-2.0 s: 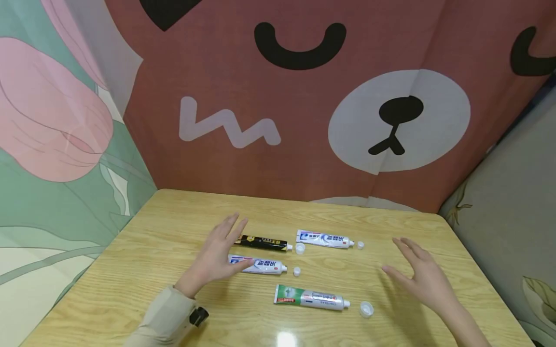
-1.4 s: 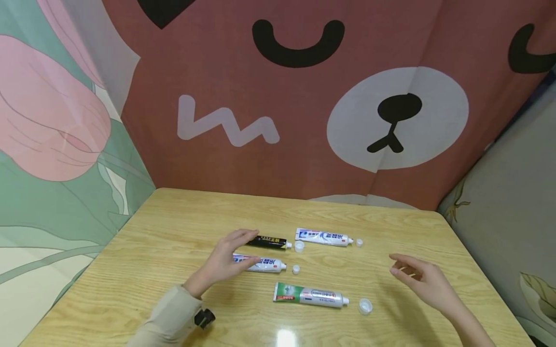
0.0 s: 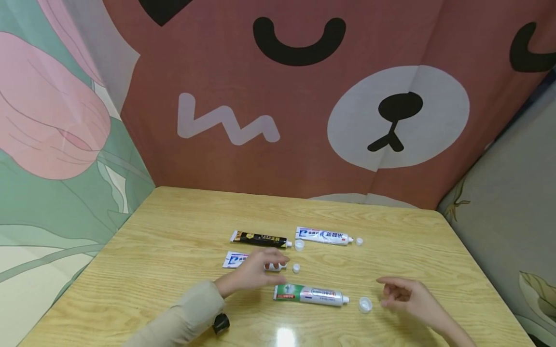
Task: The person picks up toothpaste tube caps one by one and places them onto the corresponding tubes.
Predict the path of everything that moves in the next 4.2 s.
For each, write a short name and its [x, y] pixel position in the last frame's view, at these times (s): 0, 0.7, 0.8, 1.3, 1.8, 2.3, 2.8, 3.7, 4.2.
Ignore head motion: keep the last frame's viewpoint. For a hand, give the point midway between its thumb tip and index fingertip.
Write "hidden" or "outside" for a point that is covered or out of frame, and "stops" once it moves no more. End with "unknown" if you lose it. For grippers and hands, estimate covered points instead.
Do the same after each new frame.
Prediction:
left hand: [291, 273] [301, 283] [302, 285] [304, 287] [307, 290] [309, 292] [309, 294] [309, 297] [311, 292]
right hand: [383, 292] [376, 300] [375, 301] [371, 303] [369, 305] [365, 307] [364, 307] [366, 307] [367, 301]

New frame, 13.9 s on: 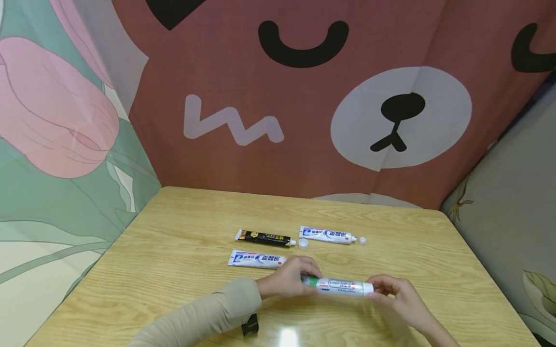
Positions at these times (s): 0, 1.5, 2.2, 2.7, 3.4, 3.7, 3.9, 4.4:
left hand: [325, 288] [313, 293] [308, 285] [296, 274] [273, 262] [267, 256] [264, 255] [262, 254]
right hand: [370, 292] [368, 296] [368, 300] [370, 292] [355, 274] [347, 269] [341, 267] [326, 260]

